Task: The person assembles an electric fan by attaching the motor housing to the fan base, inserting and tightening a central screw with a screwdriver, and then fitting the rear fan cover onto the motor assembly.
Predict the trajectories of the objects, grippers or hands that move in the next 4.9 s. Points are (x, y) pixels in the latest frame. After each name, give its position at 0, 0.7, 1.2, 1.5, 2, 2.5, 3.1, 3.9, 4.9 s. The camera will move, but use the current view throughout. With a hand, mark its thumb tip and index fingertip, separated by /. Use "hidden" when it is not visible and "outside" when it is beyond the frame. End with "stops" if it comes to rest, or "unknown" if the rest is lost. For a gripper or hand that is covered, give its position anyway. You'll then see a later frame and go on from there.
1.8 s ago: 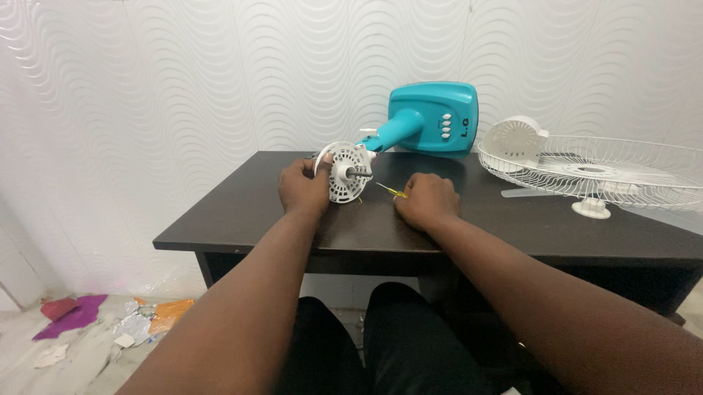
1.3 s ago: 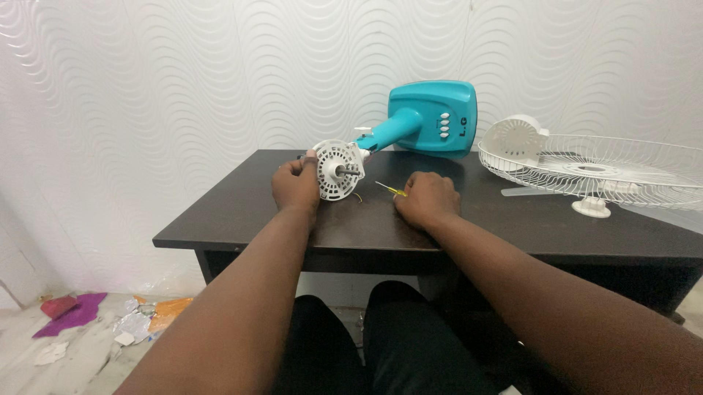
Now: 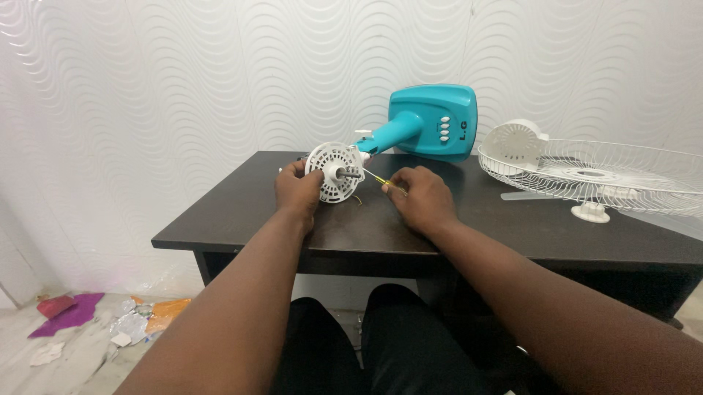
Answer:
yellow screwdriver: (388, 183) (403, 195) (407, 197) (413, 203) stops
white vented motor cover: (513, 146) (513, 146) (513, 146) (513, 146) (513, 146) (508, 148) (518, 113) (388, 103) (277, 142)
left hand: (320, 175)/(313, 164) (319, 171)/(307, 172) (316, 170)/(306, 170) (316, 170)/(306, 172) (317, 168)/(306, 170) (317, 168)/(307, 171) (317, 168)/(308, 171) (306, 162)/(298, 163) (240, 116)/(275, 125)
right hand: (384, 188)/(395, 187) (407, 202)/(412, 198) (407, 198)/(417, 199) (440, 163)/(445, 168) (507, 140)/(520, 134) (516, 151)/(527, 143) (522, 94)/(544, 88) (409, 83)/(416, 66) (315, 165)/(296, 118)

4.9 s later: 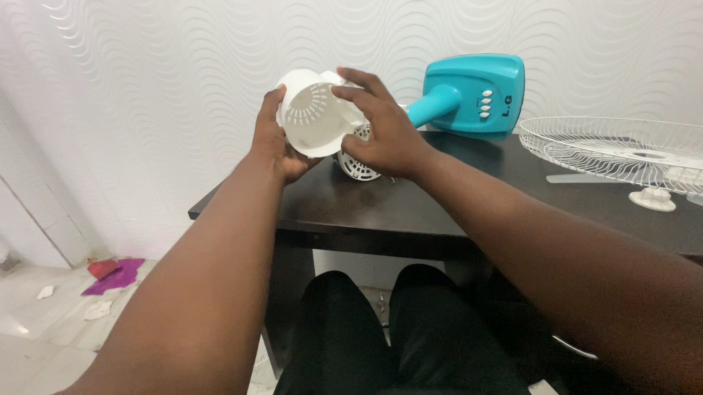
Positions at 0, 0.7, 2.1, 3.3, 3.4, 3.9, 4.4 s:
teal fan base with motor: (426, 109) (424, 106) (412, 106) (417, 100) (418, 97) (421, 101) (425, 99)
white vented motor cover: (316, 112) (290, 137) (281, 145) (282, 145) (288, 145) (304, 146) (316, 140)
left hand: (276, 88)/(310, 99) (255, 117)/(272, 122) (246, 120)/(265, 135) (249, 119)/(270, 131) (253, 119)/(278, 130) (280, 119)/(263, 152) (296, 119)/(312, 135)
right hand: (350, 141)/(333, 90) (387, 130)/(398, 117) (376, 110)/(372, 130) (377, 116)/(372, 122) (380, 108)/(372, 114) (373, 113)/(368, 121) (371, 114)/(365, 122)

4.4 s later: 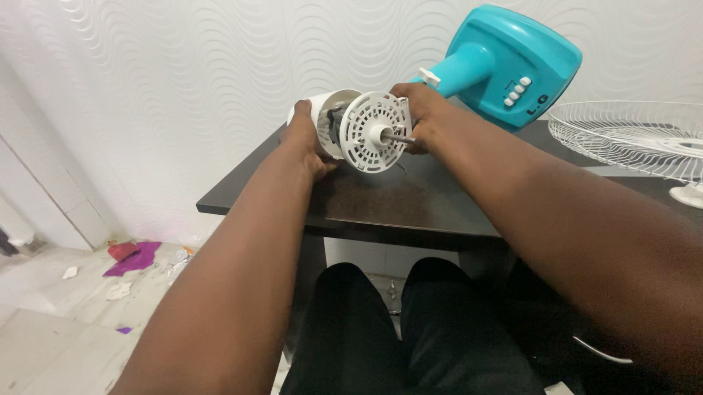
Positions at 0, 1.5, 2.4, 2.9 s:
teal fan base with motor: (449, 75) (457, 66) stops
white vented motor cover: (326, 122) (334, 121) (341, 116) (346, 117)
left hand: (305, 100)/(322, 117) (333, 99)/(300, 128) (359, 97)/(315, 112) (347, 91)/(321, 118)
right hand: (388, 93)/(380, 102) (395, 81)/(386, 93) (400, 75)/(386, 88) (397, 71)/(386, 89)

